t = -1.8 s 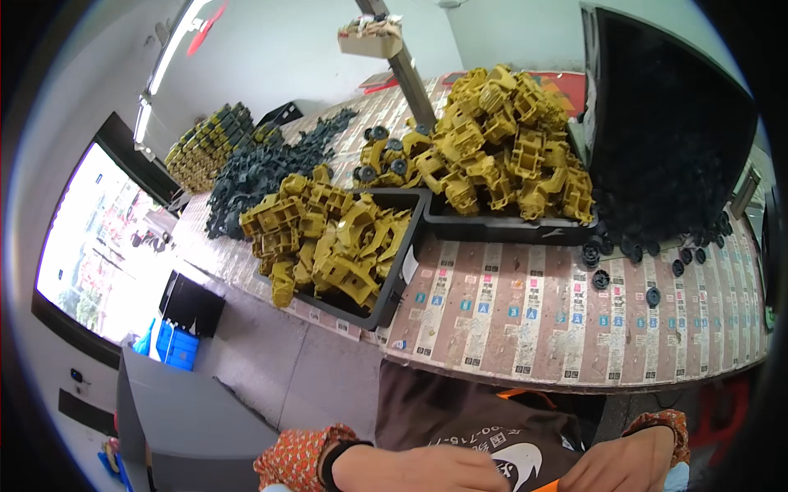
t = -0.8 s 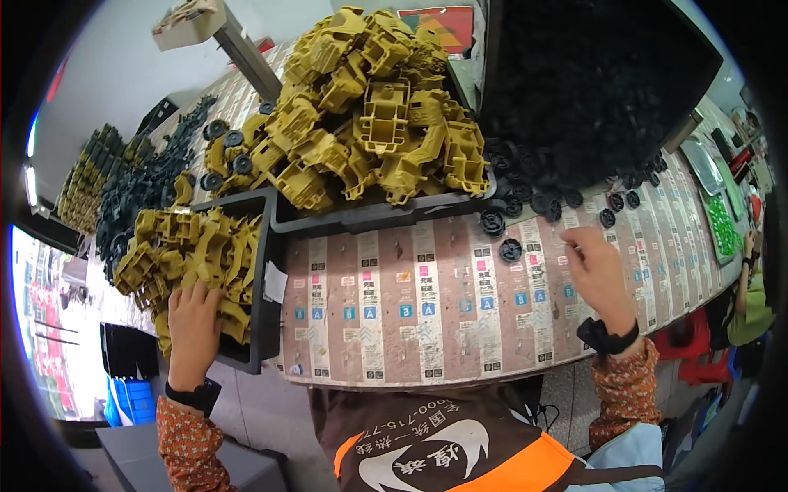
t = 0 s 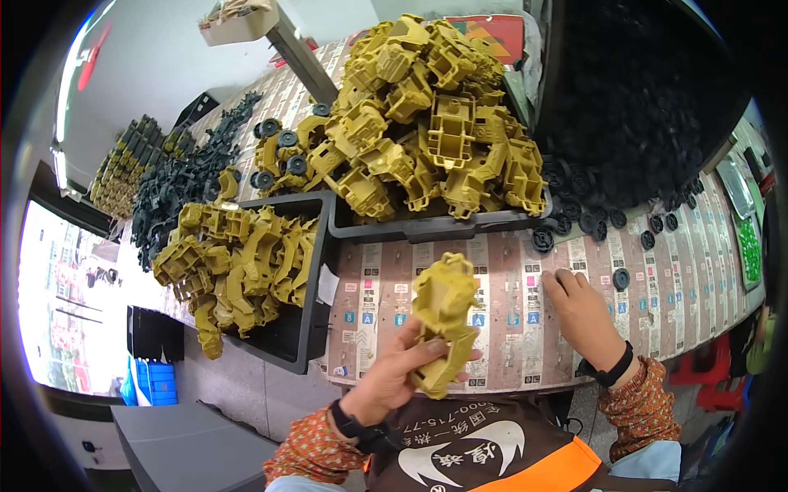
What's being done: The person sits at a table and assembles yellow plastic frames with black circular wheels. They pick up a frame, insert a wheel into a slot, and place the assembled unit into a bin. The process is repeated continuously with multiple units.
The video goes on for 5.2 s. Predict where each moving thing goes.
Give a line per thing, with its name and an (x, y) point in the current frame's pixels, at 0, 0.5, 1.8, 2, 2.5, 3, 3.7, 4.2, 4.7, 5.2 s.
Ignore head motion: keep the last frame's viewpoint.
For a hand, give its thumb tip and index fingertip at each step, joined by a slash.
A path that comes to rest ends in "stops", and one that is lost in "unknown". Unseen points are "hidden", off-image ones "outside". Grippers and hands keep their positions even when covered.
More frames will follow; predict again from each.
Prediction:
yellow plastic toy frame: (443, 322) (468, 351) (461, 357) (465, 356) (470, 362) (438, 331) stops
black plastic wheel: (541, 292) (512, 327) (490, 326) (494, 332) (467, 311) (442, 291) (429, 294) (434, 294) stops
black plastic wheel: (543, 240) (543, 240) (543, 240) (543, 240) (543, 240) (540, 252) (535, 270) (538, 277) (524, 312) (480, 363)
left hand: (446, 349)/(450, 305) (484, 355)/(476, 322) (477, 354)/(453, 319) (480, 356)/(458, 323) (488, 358)/(470, 323) (428, 316)/(444, 309) (438, 328)/(433, 311) (442, 325)/(435, 310) stops
right hand: (562, 303)/(550, 276) (502, 337)/(496, 305) (492, 359)/(485, 315) (500, 361)/(498, 309) (509, 359)/(499, 321) (544, 238)/(553, 228) (545, 280)/(547, 263) (541, 281)/(544, 266) (526, 325)/(522, 300) (487, 378)/(476, 349)

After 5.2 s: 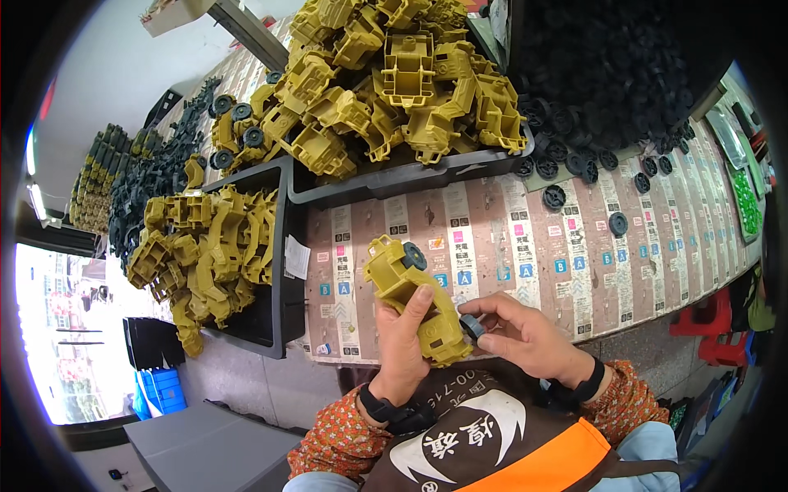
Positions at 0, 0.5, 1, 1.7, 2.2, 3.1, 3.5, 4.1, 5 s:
yellow plastic toy frame: (417, 300) (414, 302) (407, 297) (494, 280) (462, 287) (475, 309) (494, 321) (465, 268) (457, 293)
black plastic wheel: (472, 327) (471, 326) hidden hidden (433, 243) (452, 279) (479, 285) hidden hidden
black plastic wheel: (554, 197) (554, 197) (554, 197) (554, 197) (552, 197) (503, 269) (537, 284) (504, 256) (501, 262)
bunch of black wheels: hidden hidden hidden hidden hidden hidden hidden (688, 126) (669, 162)
left hand: (428, 289)/(418, 277) (426, 290)/(409, 275) (436, 294)/(382, 266) (429, 307)/(445, 243) (464, 262)/(452, 232) (488, 298)/(455, 247) (506, 311)/(482, 256) (472, 279)/(458, 243) (473, 278)/(455, 244)
right hand: (481, 343)/(465, 311) (482, 337)/(467, 305) (484, 358)/(454, 306) (538, 297)/(532, 276) (555, 199)/(562, 187) (505, 287)/(498, 249) (525, 309)/(520, 265) (687, 130)/(687, 127) (667, 144)/(666, 138)

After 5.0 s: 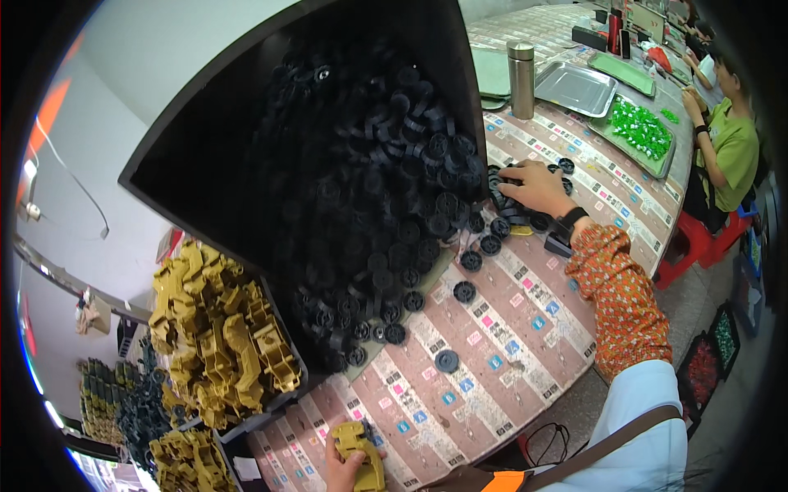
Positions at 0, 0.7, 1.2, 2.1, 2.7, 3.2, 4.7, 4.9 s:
yellow plastic toy frame: (358, 458) (356, 429) (347, 437) stops
bunch of black wheels: (515, 204) (459, 318) (457, 330) (457, 367) stops
small yellow-handled knife: (521, 230) hidden hidden hidden (520, 239) (533, 240) (511, 149) (519, 150)
left hand: (361, 446)/(343, 423) (371, 435)/(336, 391) (411, 444)/(409, 412) outside/(492, 480) outside unknown
right hand: (501, 189)/(501, 177) (451, 289)/(448, 263) (456, 290)/(452, 278) (444, 296)/(435, 289) (531, 228)/(522, 213) (549, 233)/(544, 227) (526, 142)/(522, 143) (534, 143)/(529, 143)

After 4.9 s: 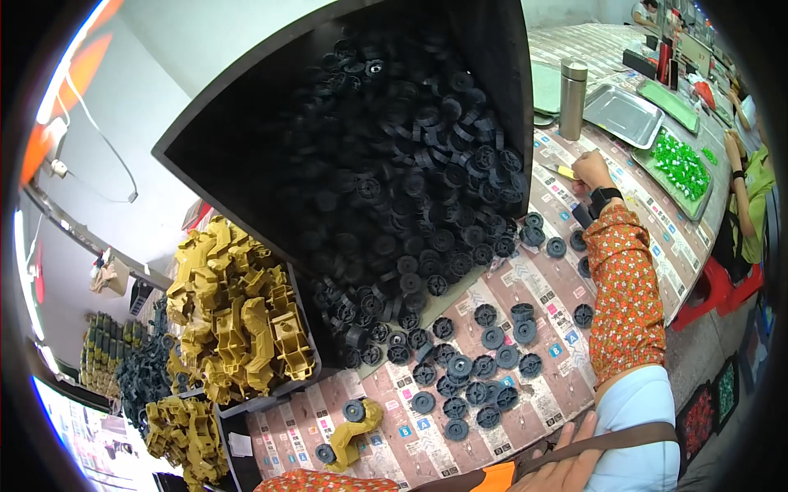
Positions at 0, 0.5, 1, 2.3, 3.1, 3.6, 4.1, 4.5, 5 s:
small yellow-handled knife: (563, 171) (585, 180) (634, 394) (645, 268) (561, 176) hidden hidden hidden (550, 188)
left hand: (544, 478)/(568, 451) outside/(608, 490) (545, 437)/(564, 413) unknown
right hand: (579, 167)/(574, 166) (593, 178)/(592, 181) (642, 402)/(641, 395) (655, 270)/(654, 264) (570, 173)/(566, 177) (575, 176)/(575, 171) (564, 172)/(561, 162) (563, 178)/(562, 172) (560, 197)/(563, 186)

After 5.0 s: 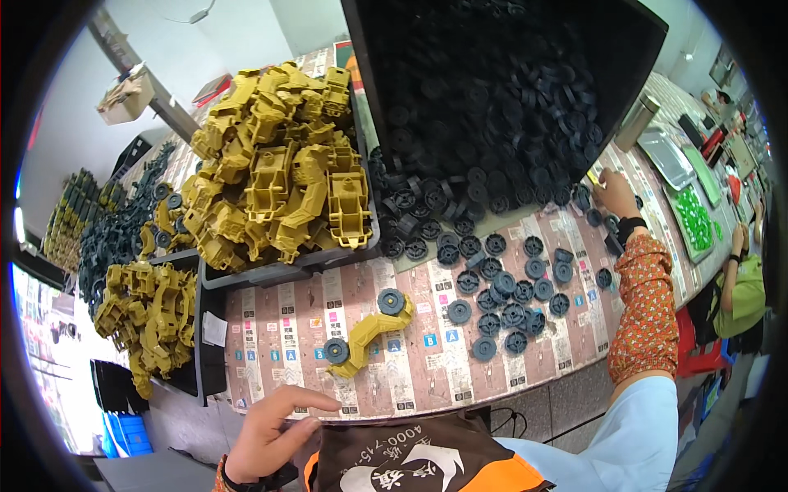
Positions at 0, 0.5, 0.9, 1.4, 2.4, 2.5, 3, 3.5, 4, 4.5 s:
yellow plastic toy frame: (368, 332) (368, 332) (368, 332) (368, 332) (368, 332) (368, 332) (368, 332) (313, 335) (298, 356) (308, 368)
black plastic wheel: (336, 351) (336, 351) (336, 351) (336, 351) (336, 351) (336, 351) (336, 351) (330, 365) (325, 378) hidden
black plastic wheel: hidden hidden hidden hidden hidden hidden hidden (317, 284) (276, 313) (293, 326)
black plastic wheel: hidden hidden hidden (524, 294) (330, 387) (332, 387) (402, 366) (379, 348) (379, 348) (368, 355)
left hand: (317, 421)/(332, 405) (306, 409)/(318, 393) (309, 414)/(322, 399) (406, 408)/(424, 398) (348, 375)/(376, 372) (354, 377)/(380, 373) (365, 390)/(362, 350) (310, 349)/(320, 304) (288, 364)/(299, 317) (319, 379)/(316, 349)
right hand: (599, 188)/(604, 181) (596, 182)/(592, 171) (607, 193)/(602, 180) (528, 297)/(526, 278) (456, 278)/(452, 270) (444, 291)/(440, 282) (429, 376)/(431, 361) (426, 360)/(431, 342) (418, 347)/(418, 325) (400, 356)/(397, 334)

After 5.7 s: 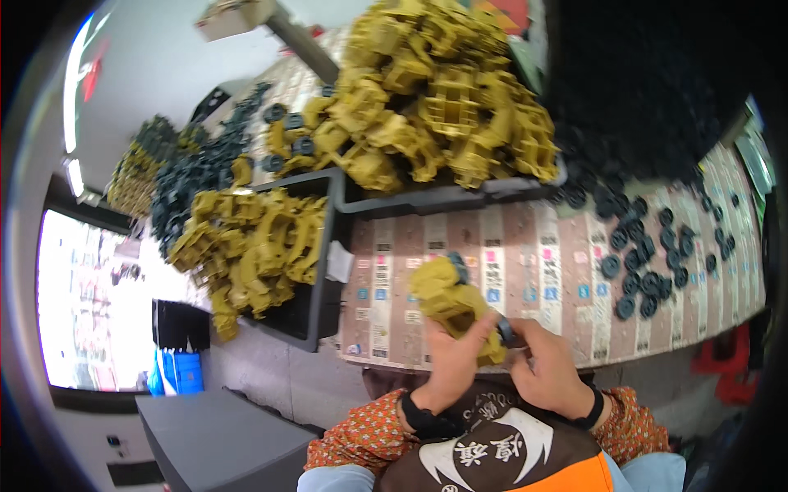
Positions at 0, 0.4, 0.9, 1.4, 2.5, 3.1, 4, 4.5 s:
yellow plastic toy frame: (458, 307) (456, 303) (263, 121) (265, 102) hidden hidden hidden hidden
black plastic wheel: (505, 332) (387, 229) (288, 145) (277, 112) hidden hidden hidden hidden
pile of yellow frames with wheels: (292, 135) (292, 135) (292, 135) (292, 135) (296, 91) (287, 102) (268, 120) (268, 120)
yellow plastic toy frame: hidden hidden hidden hidden hidden hidden (284, 210) (307, 209)
left hand: (492, 318)/(466, 297) (492, 312)/(452, 287) (277, 145)/(236, 119) (258, 115)/(251, 88) (285, 120)/(293, 109) (295, 113)/(287, 94) (290, 221)/(282, 194) (314, 211)/(287, 178)
right hand: (519, 350)/(510, 326) (508, 360)/(494, 334) (543, 321)/(532, 309) (594, 322)/(584, 311) (589, 337)/(594, 344) (596, 338)/(596, 352) (587, 311)/(577, 304) (585, 312)/(574, 300)

